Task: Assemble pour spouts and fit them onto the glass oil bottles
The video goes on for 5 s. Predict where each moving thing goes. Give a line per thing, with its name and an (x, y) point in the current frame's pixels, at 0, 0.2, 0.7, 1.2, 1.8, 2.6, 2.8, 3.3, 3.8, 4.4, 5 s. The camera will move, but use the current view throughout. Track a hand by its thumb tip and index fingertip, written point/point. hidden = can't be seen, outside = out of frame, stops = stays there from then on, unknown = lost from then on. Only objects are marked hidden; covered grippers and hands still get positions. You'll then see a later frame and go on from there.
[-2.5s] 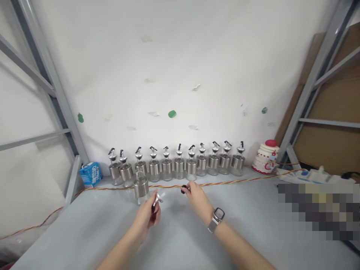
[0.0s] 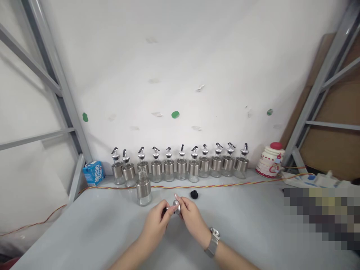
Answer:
chrome pour spout with black tube: (176, 207) (175, 207) (176, 207) (177, 206) (175, 205) (173, 205) (174, 204) (180, 208) (180, 208) (179, 207) (183, 199)
left hand: (174, 206)/(169, 216) (175, 208)/(168, 217) (175, 209)/(171, 216) (173, 207)/(170, 211) (173, 209)/(170, 215) (172, 208)/(173, 206) (171, 208)/(171, 207) (171, 211)/(174, 210) (175, 206)/(180, 211) (173, 206)/(178, 213) (166, 191)/(167, 199)

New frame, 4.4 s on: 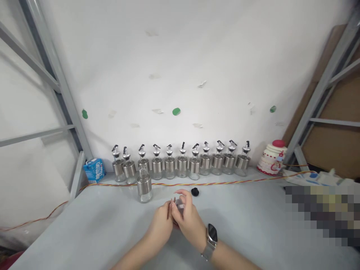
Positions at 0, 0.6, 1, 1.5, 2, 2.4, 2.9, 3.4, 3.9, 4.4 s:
chrome pour spout with black tube: (179, 204) (183, 196) (180, 196) (178, 203) (176, 205) (171, 201) (185, 192) (186, 194) stops
small black spout cap: hidden (163, 196) hidden hidden hidden hidden hidden hidden (161, 190) (153, 192)
left hand: (174, 203)/(178, 210) (167, 189)/(167, 196) (168, 189)/(171, 197) (170, 199)/(171, 203) (169, 199)/(169, 208) (167, 193)/(165, 205) (167, 191)/(164, 205) (166, 191)/(168, 199) (162, 191)/(163, 192) (151, 182)/(135, 171)
right hand: (175, 203)/(176, 194) (177, 199)/(181, 191) (179, 190)/(180, 193) (177, 194)/(175, 208) (177, 192)/(172, 208) (174, 200)/(173, 205) (181, 193)/(182, 190) (187, 194)/(187, 188) (187, 194)/(185, 192) (186, 197)/(183, 195)

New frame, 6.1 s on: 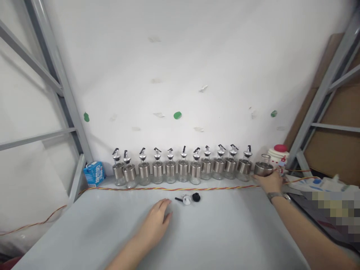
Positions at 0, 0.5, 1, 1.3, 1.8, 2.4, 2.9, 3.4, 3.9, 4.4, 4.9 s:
glass oil bottle with steel sleeve: (244, 167) (244, 167) (244, 167) (244, 168) (244, 169) (212, 179) (170, 202) (176, 208) (168, 203) (171, 208) (170, 206)
chrome pour spout with black stopper: (248, 152) (248, 152) (248, 152) (248, 152) (248, 154) (246, 168) (194, 190) (204, 195) (198, 193) (199, 199) (194, 204)
left hand: (169, 213)/(172, 202) (167, 209)/(170, 200) (167, 209)/(170, 198) (166, 207)/(169, 197) (166, 206)/(169, 196) (175, 211)/(166, 186) (160, 212)/(164, 194) (165, 218)/(171, 201) (159, 213)/(166, 197) (160, 219)/(168, 202) (154, 214)/(166, 198)

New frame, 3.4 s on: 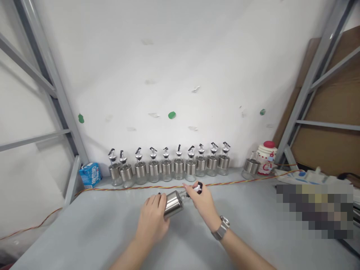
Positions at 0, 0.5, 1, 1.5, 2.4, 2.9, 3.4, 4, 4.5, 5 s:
glass oil bottle with steel sleeve: (171, 204) (163, 199) (166, 204) (165, 203) (163, 201) (165, 206) (164, 200) (162, 201) (161, 203) (158, 199)
chrome pour spout with black stopper: (196, 190) (190, 188) (191, 194) (187, 199) (185, 199) (188, 194) (186, 199) (185, 198) (186, 197) (181, 200)
left hand: (162, 215)/(167, 198) (155, 210)/(162, 194) (156, 216)/(164, 199) (151, 211)/(162, 196) (146, 204)/(162, 191) (156, 216)/(166, 194) (151, 202)/(164, 189) (150, 206)/(164, 190) (149, 207)/(162, 191) (144, 201)/(160, 188)
right hand: (186, 185)/(193, 191) (186, 187)/(187, 188) (185, 189)/(190, 195) (185, 189)/(191, 201) (182, 192)/(186, 198) (186, 200)/(184, 189) (183, 189)/(188, 200) (182, 192)/(185, 192) (180, 200)/(184, 199) (180, 193)/(182, 199)

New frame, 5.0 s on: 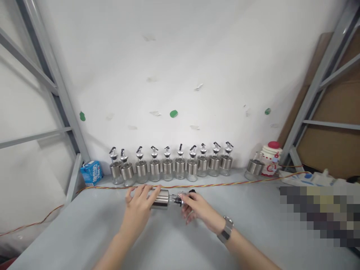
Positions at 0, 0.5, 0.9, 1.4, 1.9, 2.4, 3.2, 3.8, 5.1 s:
chrome pour spout with black stopper: (182, 200) (185, 198) (184, 197) (183, 201) (184, 201) (185, 211) (181, 200) (183, 207) (179, 200)
right hand: (181, 193)/(183, 199) (181, 201)/(183, 198) (180, 202)/(182, 193) (182, 192)/(185, 209) (179, 208)/(183, 201) (180, 197)/(181, 215) (178, 207)/(180, 201) (181, 213)/(179, 207) (183, 205)/(177, 191)

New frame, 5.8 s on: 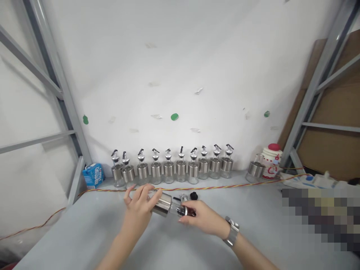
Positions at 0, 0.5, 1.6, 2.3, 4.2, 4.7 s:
glass oil bottle with steel sleeve: (161, 203) (161, 202) (155, 197) (173, 209) (240, 167) (238, 167)
chrome pour spout with black stopper: (185, 211) (186, 206) (185, 199) hidden (166, 205) (167, 206)
left hand: (148, 199)/(161, 191) (148, 202)/(160, 191) (165, 216)/(166, 193) (181, 231)/(179, 212) (170, 201)/(173, 200) (166, 196)/(171, 203)
right hand: (180, 220)/(181, 218) (183, 215)/(181, 203) (181, 205)/(180, 187) (174, 217)/(172, 200) (237, 166)/(242, 168) (189, 183)/(183, 199)

